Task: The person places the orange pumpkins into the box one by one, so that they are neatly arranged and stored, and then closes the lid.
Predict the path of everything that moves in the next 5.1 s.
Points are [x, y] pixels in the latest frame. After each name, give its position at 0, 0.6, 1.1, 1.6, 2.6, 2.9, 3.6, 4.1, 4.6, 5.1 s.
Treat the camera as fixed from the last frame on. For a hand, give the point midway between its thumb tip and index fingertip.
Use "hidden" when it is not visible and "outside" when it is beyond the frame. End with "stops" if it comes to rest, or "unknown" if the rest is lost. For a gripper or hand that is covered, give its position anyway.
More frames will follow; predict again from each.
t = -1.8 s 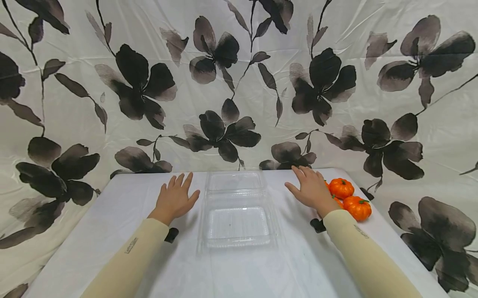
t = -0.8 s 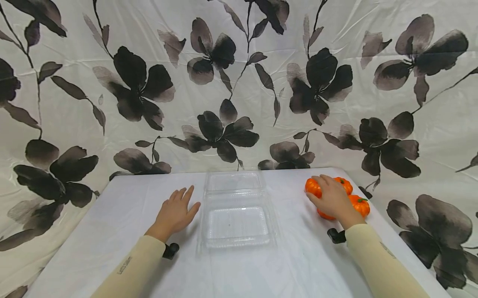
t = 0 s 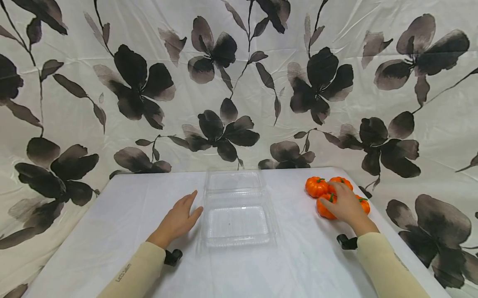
small orange pumpkin: [326, 206] [326, 206] [326, 206] [323, 206] [312, 202] [306, 200] [293, 202] [285, 202] [272, 200] [258, 208]
left hand: [192, 198] [196, 200] [198, 203] stops
right hand: [316, 191] [320, 193] [318, 197] [318, 201] [308, 198] [303, 196] [289, 196] [279, 198] [266, 200] [254, 204]

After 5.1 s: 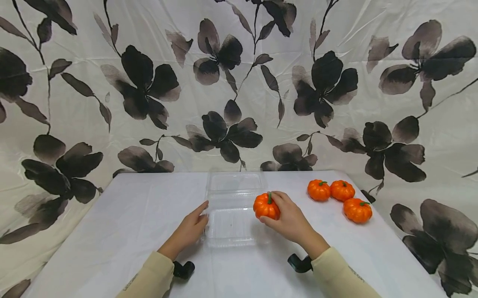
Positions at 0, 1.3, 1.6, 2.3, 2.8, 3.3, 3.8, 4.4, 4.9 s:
small orange pumpkin: [267, 207] [238, 217] [232, 218] [224, 221] [221, 223] [220, 223] [220, 225] stops
right hand: [257, 205] [228, 215] [223, 216] [216, 219] [212, 221] [212, 221] [213, 222] [218, 219] [232, 215]

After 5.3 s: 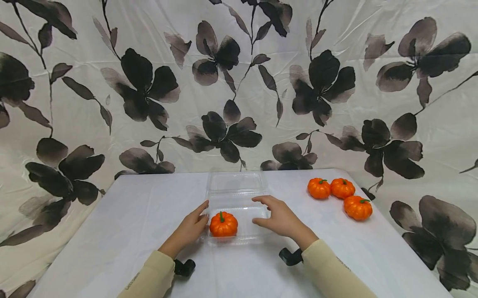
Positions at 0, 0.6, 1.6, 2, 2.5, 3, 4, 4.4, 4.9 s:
right hand: [245, 209] [264, 205] [296, 198] [305, 196] [314, 194] [325, 190] [347, 192] [352, 195] [357, 197]

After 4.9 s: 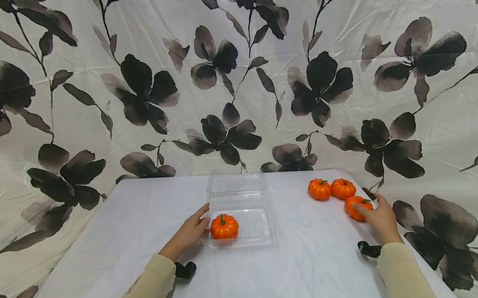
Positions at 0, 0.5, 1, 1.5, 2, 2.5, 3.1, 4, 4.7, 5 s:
small orange pumpkin: [358, 209] [358, 209] [357, 208] [356, 209] [349, 208] [339, 207] [329, 204] [306, 204] [287, 204] [280, 205]

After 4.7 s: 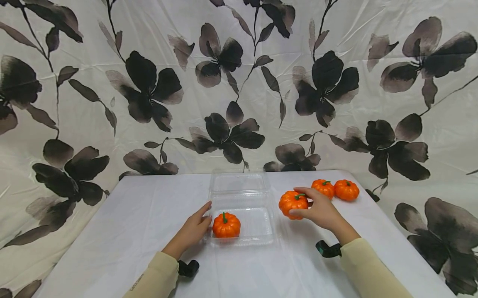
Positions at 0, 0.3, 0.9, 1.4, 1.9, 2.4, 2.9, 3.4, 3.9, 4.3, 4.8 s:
small orange pumpkin: [294, 204] [287, 205] [276, 208] [267, 209] [263, 212] [260, 217] [259, 221] [258, 224] stops
right hand: [284, 198] [277, 200] [265, 203] [258, 204] [253, 208] [250, 213] [249, 218] [249, 222] [249, 222] [249, 222] [248, 210]

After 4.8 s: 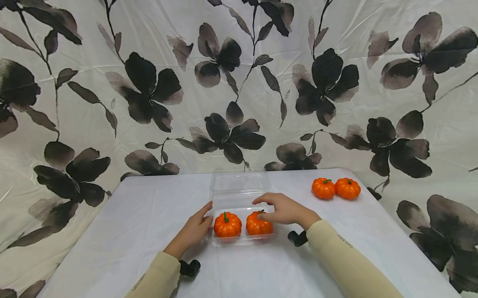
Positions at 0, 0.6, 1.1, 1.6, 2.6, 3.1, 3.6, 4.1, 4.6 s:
right hand: [248, 209] [260, 197] [272, 189] [285, 180] [312, 178] [318, 181] [318, 182] [317, 185] [316, 187]

